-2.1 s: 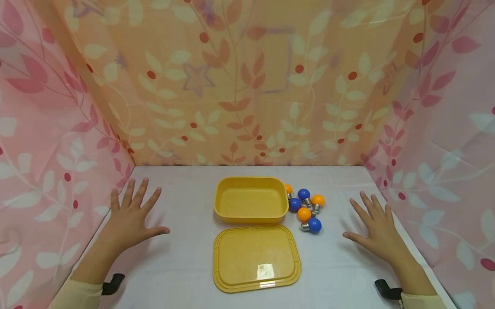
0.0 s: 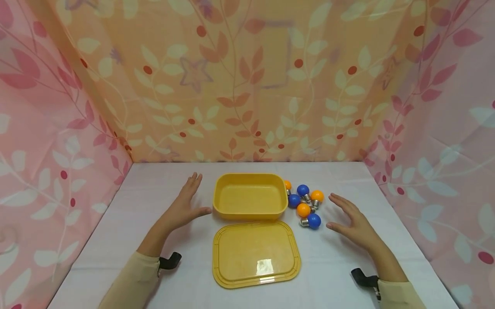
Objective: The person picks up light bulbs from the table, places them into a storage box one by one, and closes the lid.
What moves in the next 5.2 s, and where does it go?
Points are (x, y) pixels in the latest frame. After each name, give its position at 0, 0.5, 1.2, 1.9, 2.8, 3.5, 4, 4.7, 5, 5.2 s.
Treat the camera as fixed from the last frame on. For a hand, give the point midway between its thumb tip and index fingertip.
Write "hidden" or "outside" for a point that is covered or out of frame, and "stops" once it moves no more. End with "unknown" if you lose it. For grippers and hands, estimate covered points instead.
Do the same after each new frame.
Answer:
blue light bulb: (312, 221) (312, 221) (312, 221) (313, 222) (312, 208) (293, 186) (280, 177) (257, 175) (248, 179) (243, 181)
left hand: (204, 193) (213, 195) (217, 201) stops
right hand: (327, 211) (322, 215) (319, 219) (314, 222) (314, 208) (295, 187) (280, 177) (257, 173) (248, 177) (242, 180)

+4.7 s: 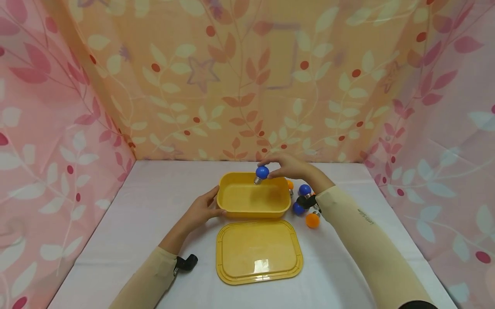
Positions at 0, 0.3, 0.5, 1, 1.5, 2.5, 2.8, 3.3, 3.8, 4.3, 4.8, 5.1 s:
blue light bulb: (261, 173) (253, 177) (247, 179) (236, 184) (233, 188) stops
right hand: (261, 172) (252, 176) (246, 178) (235, 182) (230, 186) (270, 172) (293, 182) (314, 201) (318, 213) (316, 217) stops

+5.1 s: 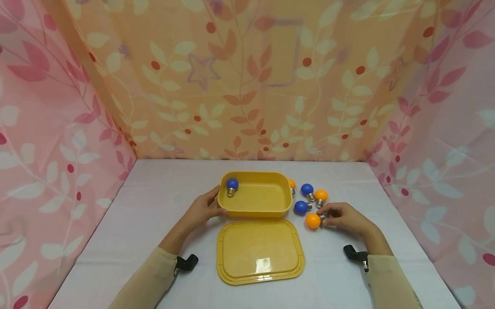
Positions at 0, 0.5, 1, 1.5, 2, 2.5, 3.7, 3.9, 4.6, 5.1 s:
orange light bulb: (314, 221) (307, 207) (293, 193) (275, 187) (258, 185) (244, 189) (229, 204) stops
right hand: (319, 220) (314, 207) (298, 191) (279, 183) (261, 179) (246, 183) (227, 200) (226, 199) (248, 183) (271, 185)

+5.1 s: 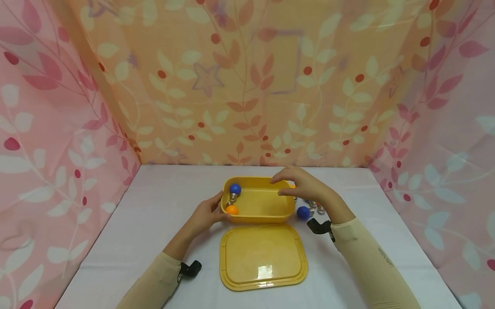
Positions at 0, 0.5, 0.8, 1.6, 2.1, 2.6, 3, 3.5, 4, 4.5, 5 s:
orange light bulb: (322, 201) (322, 201) (322, 201) (322, 201) (322, 201) (324, 202) (324, 202) (326, 201) (325, 193) (313, 188) (300, 182)
right hand: (274, 189) (289, 192) (297, 196) (323, 191) (326, 197) (324, 199) (323, 200) (326, 198) (326, 192) (313, 186) (299, 181)

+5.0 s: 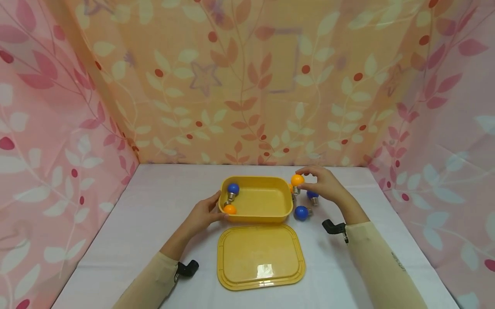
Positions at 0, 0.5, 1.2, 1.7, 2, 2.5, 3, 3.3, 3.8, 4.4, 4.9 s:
orange light bulb: (297, 182) (280, 178) (259, 178) (248, 185) (246, 187) stops
right hand: (296, 181) (278, 176) (256, 178) (246, 185) (244, 186) (241, 188) (242, 186) (246, 182) (261, 178) (287, 185) (306, 186)

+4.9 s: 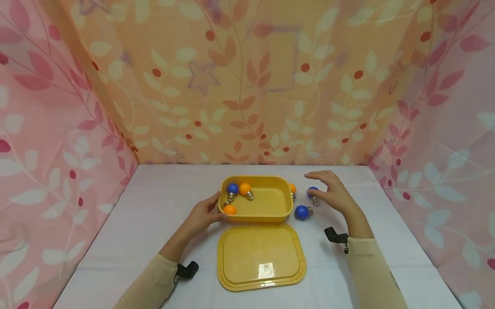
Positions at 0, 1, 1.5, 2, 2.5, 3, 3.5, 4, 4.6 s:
blue light bulb: (313, 194) (313, 194) (315, 195) (314, 195) (313, 185) (291, 185) (268, 189) (257, 193) (248, 200)
right hand: (306, 185) (315, 189) (314, 192) (314, 192) (313, 182) (290, 181) (265, 186) (253, 190) (246, 199)

